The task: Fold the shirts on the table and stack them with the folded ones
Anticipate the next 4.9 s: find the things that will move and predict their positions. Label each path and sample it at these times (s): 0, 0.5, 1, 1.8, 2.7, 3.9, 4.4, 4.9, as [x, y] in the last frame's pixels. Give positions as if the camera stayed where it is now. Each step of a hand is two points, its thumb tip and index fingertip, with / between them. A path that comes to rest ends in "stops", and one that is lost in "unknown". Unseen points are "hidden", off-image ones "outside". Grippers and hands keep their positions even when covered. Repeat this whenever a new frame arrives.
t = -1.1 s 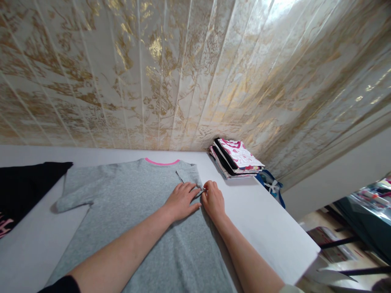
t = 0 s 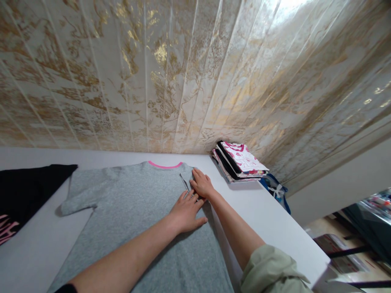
gray T-shirt with pink collar: [150, 218] [150, 218] [150, 218] [150, 218] [144, 230] [147, 231] stops
left hand: [207, 220]/[207, 200] [193, 196]/[191, 183] [191, 199]/[187, 182] [128, 202]/[120, 186] [83, 179]/[72, 174] [117, 173]/[118, 168] [125, 226]/[132, 224] [133, 244]/[136, 216]
right hand: [191, 180]/[192, 170] [192, 176]/[193, 166] [182, 180]/[184, 173] [170, 183]/[175, 170] [106, 196]/[114, 178] [140, 169]/[131, 169] [130, 182]/[137, 166] [133, 189]/[136, 180]

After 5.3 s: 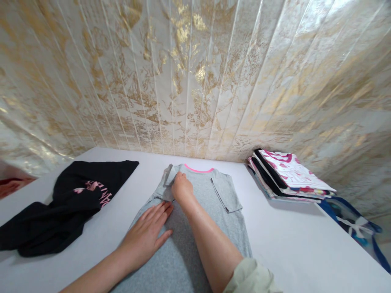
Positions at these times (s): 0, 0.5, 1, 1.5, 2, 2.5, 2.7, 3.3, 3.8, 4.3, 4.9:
left hand: [170, 232]/[174, 209] [177, 192]/[177, 188] [179, 191]/[178, 188] [179, 190]/[176, 182] [182, 205]/[178, 198] [167, 183]/[168, 175] [167, 185]/[170, 177] [169, 184]/[171, 185] [156, 180]/[157, 182] [153, 188]/[154, 186] [156, 188]/[153, 184]
right hand: [178, 184]/[175, 178] [167, 174]/[165, 171] [173, 178]/[174, 178] [176, 185]/[177, 185] [175, 178]/[178, 171] [175, 176]/[177, 173] [172, 171]/[173, 174] unknown

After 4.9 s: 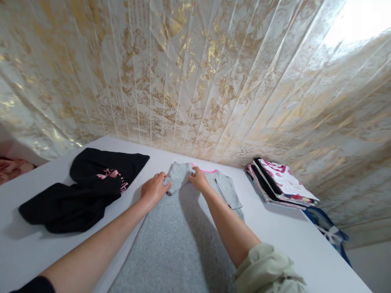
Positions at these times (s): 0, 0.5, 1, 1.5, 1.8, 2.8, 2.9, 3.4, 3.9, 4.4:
gray T-shirt with pink collar: [186, 224] [185, 223] [191, 222] [191, 222] [192, 220] [193, 219] [191, 218] [193, 221] stops
left hand: [169, 183]/[165, 178] [177, 189]/[177, 179] [178, 188]/[176, 178] [186, 176]/[185, 168] [186, 176]/[183, 167] [186, 175]/[182, 167] [185, 175]/[182, 167] [186, 173]/[182, 165] [192, 174]/[188, 165] [190, 176]/[186, 166]
right hand: [190, 178]/[192, 170] [183, 187]/[182, 177] [222, 198]/[222, 190] [225, 198]/[222, 192] [224, 198]/[222, 191] [225, 186]/[223, 182] [223, 184]/[224, 179] [223, 183]/[228, 178] [224, 183]/[229, 178] [217, 184]/[222, 178]

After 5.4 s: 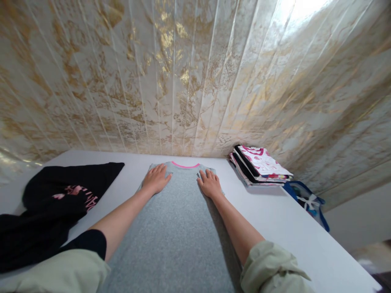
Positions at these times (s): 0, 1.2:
left hand: [170, 174]/[167, 166] [177, 170]/[179, 167]

